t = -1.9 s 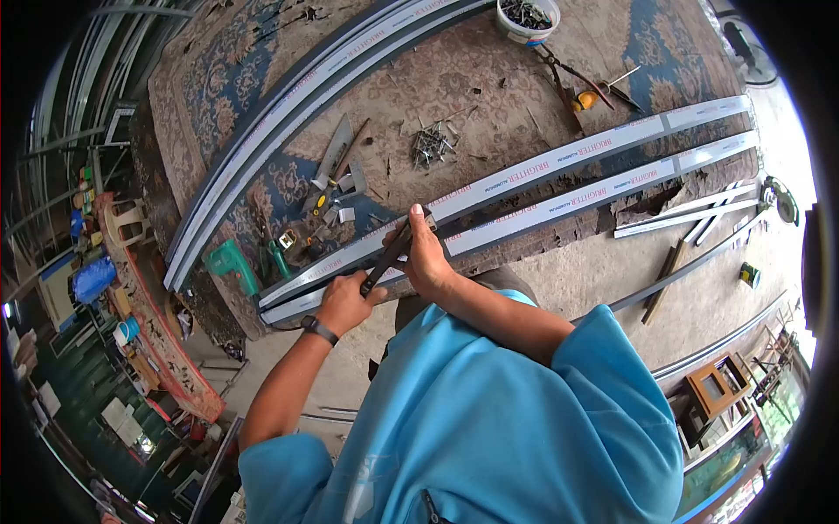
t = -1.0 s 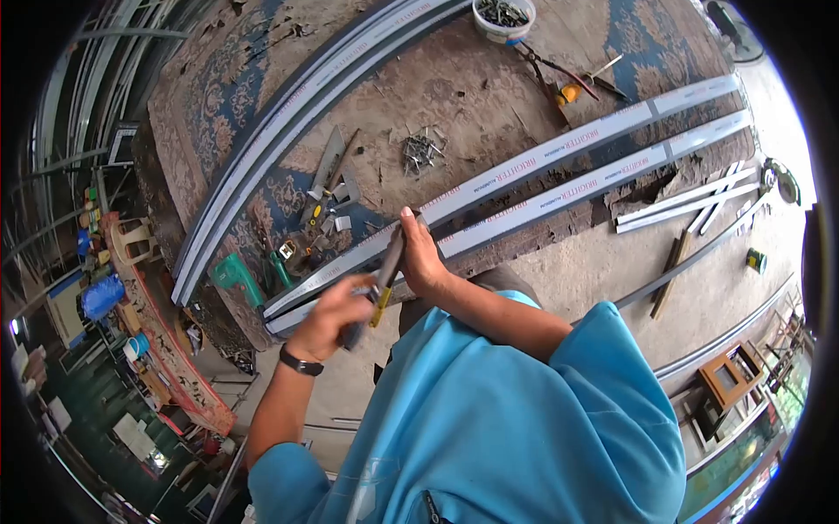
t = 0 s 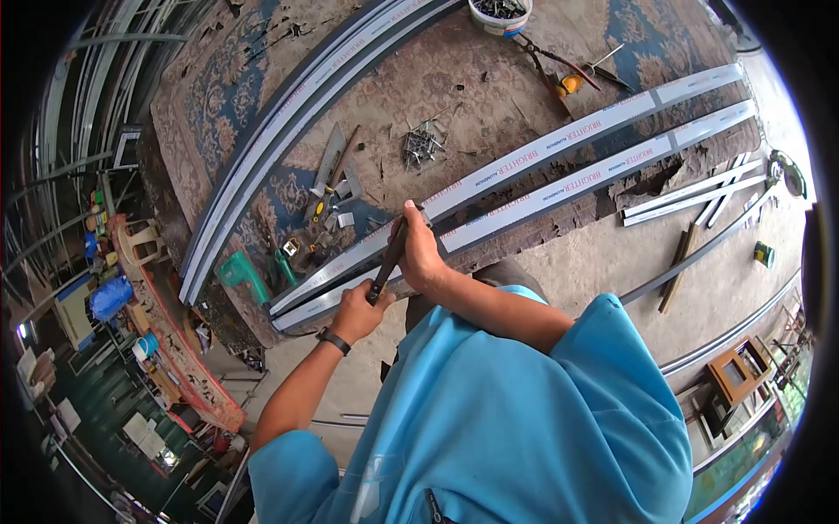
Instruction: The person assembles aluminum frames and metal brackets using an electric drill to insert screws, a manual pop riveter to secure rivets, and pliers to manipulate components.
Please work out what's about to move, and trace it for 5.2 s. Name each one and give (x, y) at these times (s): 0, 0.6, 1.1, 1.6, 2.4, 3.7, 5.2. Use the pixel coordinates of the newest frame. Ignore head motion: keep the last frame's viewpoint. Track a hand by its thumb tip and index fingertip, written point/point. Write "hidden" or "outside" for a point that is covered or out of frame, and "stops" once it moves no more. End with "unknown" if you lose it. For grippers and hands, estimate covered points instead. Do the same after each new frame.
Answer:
pop riveter with yellow and black handles: (391, 259) (391, 256) (391, 258) (341, 302) (330, 178) (335, 169) (335, 169)
left hand: (394, 301)/(373, 292) (397, 297)/(376, 296) (399, 302)/(381, 300) (323, 366)/(332, 346) (337, 230)/(320, 213) (315, 283)/(289, 276) (413, 231)/(398, 212)
right hand: (409, 202)/(392, 220) (408, 201)/(393, 220) (408, 204)/(394, 225) (342, 268)/(343, 279) (427, 228)/(405, 203) stops

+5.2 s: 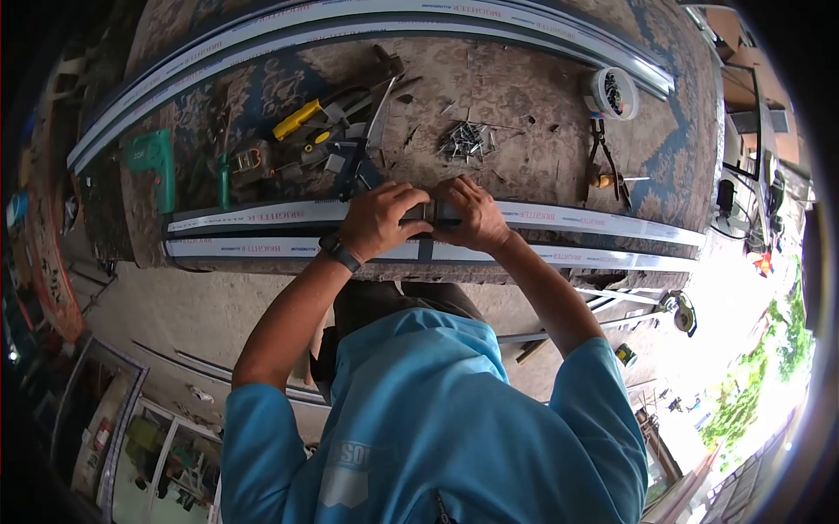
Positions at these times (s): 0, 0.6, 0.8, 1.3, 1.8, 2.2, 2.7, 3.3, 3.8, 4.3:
green electric drill: (151, 155) (151, 155) (151, 155) (152, 150) (127, 213) (462, 275) (462, 268) (476, 267) (495, 270) (500, 270)
left hand: (426, 226)/(426, 199) (419, 232)/(412, 180) (270, 165)/(237, 133) (184, 149)/(137, 159) (140, 253)/(125, 221) (433, 334)/(426, 249) (443, 325)/(426, 239) (463, 318)/(450, 231) (479, 314)/(480, 236) (483, 309)/(492, 233)

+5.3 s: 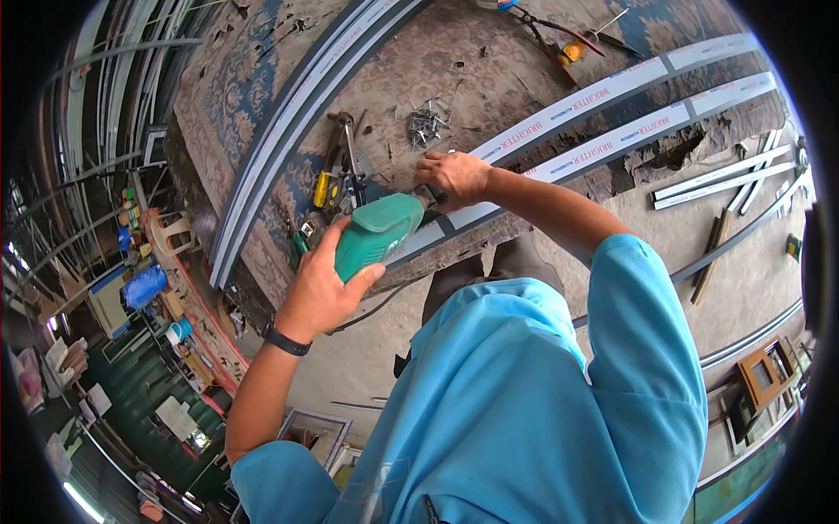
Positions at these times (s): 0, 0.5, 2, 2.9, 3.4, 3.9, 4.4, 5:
pop riveter with yellow and black handles: (343, 149) (343, 149) (343, 149) (279, 238) (388, 246) (394, 246) (358, 250) (408, 221)
green electric drill: (378, 231) (382, 226) (265, 256) stops
pop rivet: hidden hidden hidden (370, 130) (333, 221) (342, 219) hidden hidden
left hand: (379, 269)/(354, 216) (385, 261)/(364, 208) (276, 233)/(255, 228) (286, 248)/(282, 240) (402, 269)/(388, 256) (406, 268)/(395, 253) (374, 255)/(348, 223) (415, 234)/(394, 213)
right hand: (443, 207)/(422, 181) (443, 208)/(423, 183) (464, 114)/(464, 109) (372, 139)/(394, 144) (320, 203)/(339, 220) (331, 198)/(347, 216) (351, 212)/(381, 224) (443, 204)/(433, 176)

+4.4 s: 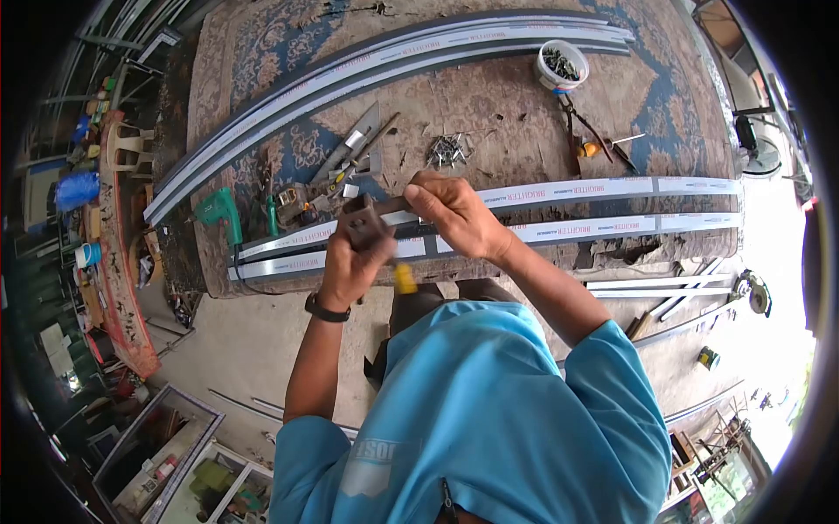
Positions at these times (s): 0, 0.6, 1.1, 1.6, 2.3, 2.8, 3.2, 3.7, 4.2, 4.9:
pop riveter with yellow and black handles: (371, 233) (407, 227) (409, 226) (401, 248) (393, 248) (397, 249) (398, 257) (386, 249) (349, 223) (350, 152)
left hand: (397, 242)/(376, 202) (413, 242)/(399, 215) (416, 240)/(400, 219) (398, 290)/(379, 264) (394, 294)/(373, 287) (397, 300)/(381, 287) (387, 279)/(366, 243) (386, 289)/(368, 286) (302, 278)/(315, 276) (350, 190)/(341, 170)
right hand: (410, 192)/(422, 215) (447, 225)/(451, 197) (425, 250)/(428, 251) (433, 210)/(402, 229) (427, 209)/(394, 229) (430, 204)/(393, 223) (435, 204)/(400, 219) (415, 208)/(382, 223) (356, 211)/(347, 209) (428, 227)/(422, 194)

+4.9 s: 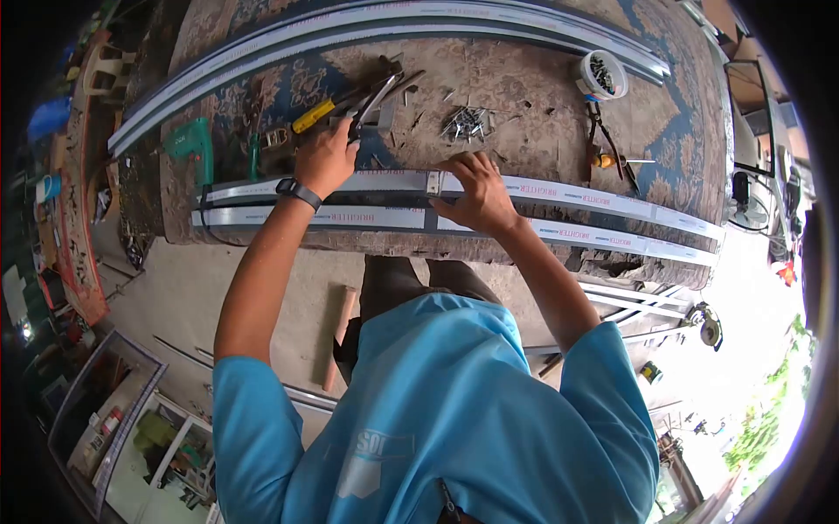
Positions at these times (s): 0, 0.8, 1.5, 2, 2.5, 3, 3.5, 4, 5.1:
small aluminum angle bracket: hidden hidden (316, 139) (313, 136) (438, 230) (436, 237) (426, 231) (433, 222) (414, 209)
left hand: (357, 143)/(351, 118) (330, 146)/(324, 135) (305, 137)/(307, 138) (307, 135)/(309, 135) (424, 239)/(436, 223) (424, 246)/(430, 220) (421, 247)/(420, 219) (422, 237)/(428, 211) (414, 227)/(401, 199)
right hand: (439, 201)/(442, 165) (437, 245)/(434, 198) (415, 195)/(428, 159) (439, 201)/(446, 179) (441, 242)/(442, 218) (446, 247)/(444, 229) (437, 273)/(443, 259) (439, 241)/(437, 200) (439, 248)/(459, 197)

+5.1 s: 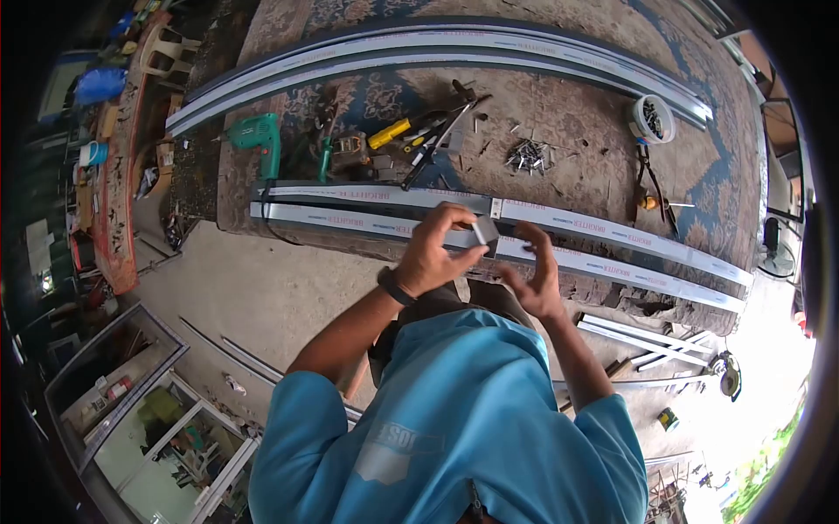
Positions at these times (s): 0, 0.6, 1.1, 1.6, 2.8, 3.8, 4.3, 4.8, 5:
green-handled tin snips: (326, 138) (326, 138) (322, 128) (370, 152) (342, 121) (331, 125) (337, 130) (339, 140) (335, 139)
small aluminum angle bracket: (485, 231) (516, 220) (466, 162) (444, 119) (389, 84) (390, 87) (388, 90) (391, 101) (390, 99)
left hand: (482, 247)/(475, 220) (339, 164)/(303, 126) (321, 163)/(321, 144) (347, 184)/(361, 140) (328, 144)/(334, 112) (317, 153)/(322, 117) (317, 160)/(327, 122) (322, 165)/(329, 134) (321, 162)/(328, 130)
right hand: (500, 270)/(523, 225) (515, 221)/(516, 213) (460, 166)/(464, 161) (440, 120)/(444, 122) (381, 85)/(389, 89) (387, 87)/(391, 92) (383, 90)/(390, 93) (385, 101)/(392, 107) (385, 101)/(389, 107)

